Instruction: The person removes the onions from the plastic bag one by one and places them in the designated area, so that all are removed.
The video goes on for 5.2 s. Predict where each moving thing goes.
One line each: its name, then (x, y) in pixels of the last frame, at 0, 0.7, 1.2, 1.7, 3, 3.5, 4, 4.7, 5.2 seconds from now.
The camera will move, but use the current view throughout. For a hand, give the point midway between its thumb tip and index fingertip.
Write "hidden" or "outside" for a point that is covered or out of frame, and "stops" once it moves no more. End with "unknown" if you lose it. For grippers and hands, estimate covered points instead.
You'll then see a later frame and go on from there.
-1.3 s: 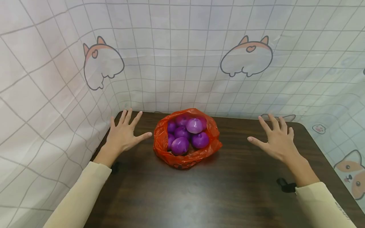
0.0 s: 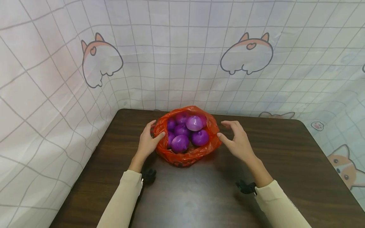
purple onion: (194, 123) (194, 123) (194, 123) (194, 123) (203, 122) (222, 122) (231, 121) (235, 131) (237, 134)
right hand: (218, 128) (197, 122) (193, 120) (191, 121) (200, 122) (220, 120) (228, 120) (232, 128) (233, 131)

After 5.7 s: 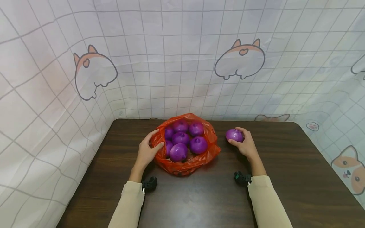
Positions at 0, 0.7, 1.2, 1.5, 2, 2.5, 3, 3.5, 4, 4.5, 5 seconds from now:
right hand: (230, 133) (229, 128) (229, 127) (229, 127) (229, 127) (230, 127) (238, 127) (240, 128) (231, 121) (211, 123) (191, 133)

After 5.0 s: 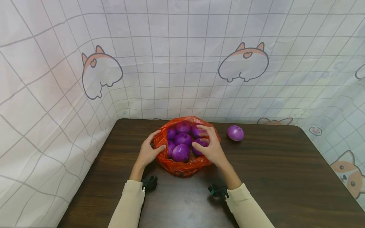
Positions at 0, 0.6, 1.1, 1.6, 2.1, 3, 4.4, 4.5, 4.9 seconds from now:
purple onion: (181, 153) (181, 153) (181, 154) (180, 155) (179, 156) (183, 148) (208, 131) (211, 130) (220, 128)
right hand: (194, 134) (182, 145) (178, 150) (177, 152) (177, 153) (181, 146) (205, 129) (207, 128) (217, 125)

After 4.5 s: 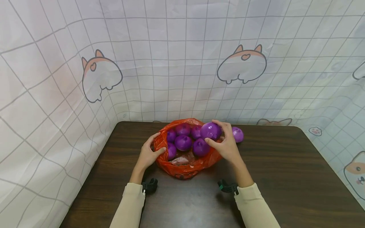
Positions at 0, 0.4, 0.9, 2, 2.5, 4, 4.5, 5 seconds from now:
purple onion: (210, 132) (220, 130) (234, 128) (252, 135) (257, 138) (253, 136) stops
right hand: (207, 130) (216, 127) (230, 124) (246, 132) (252, 135) (247, 132) stops

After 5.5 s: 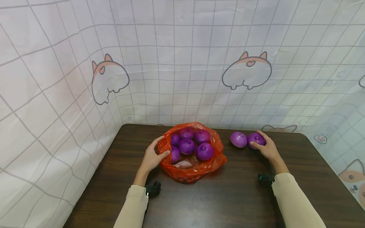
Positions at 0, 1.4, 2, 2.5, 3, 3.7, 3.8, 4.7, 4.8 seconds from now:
right hand: (250, 135) (255, 129) (230, 129) (209, 138) (201, 145) (203, 148) (202, 148) (200, 151) (200, 151)

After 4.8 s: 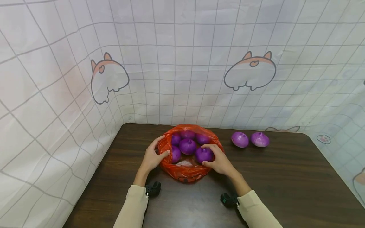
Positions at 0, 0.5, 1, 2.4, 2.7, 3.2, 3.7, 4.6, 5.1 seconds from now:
purple onion: (204, 155) (205, 151) (215, 143) (258, 140) (266, 142) (276, 144) (283, 148) (283, 154) (283, 152)
right hand: (201, 153) (202, 149) (212, 142) (254, 139) (261, 139) (271, 141) (278, 144) (278, 150) (278, 149)

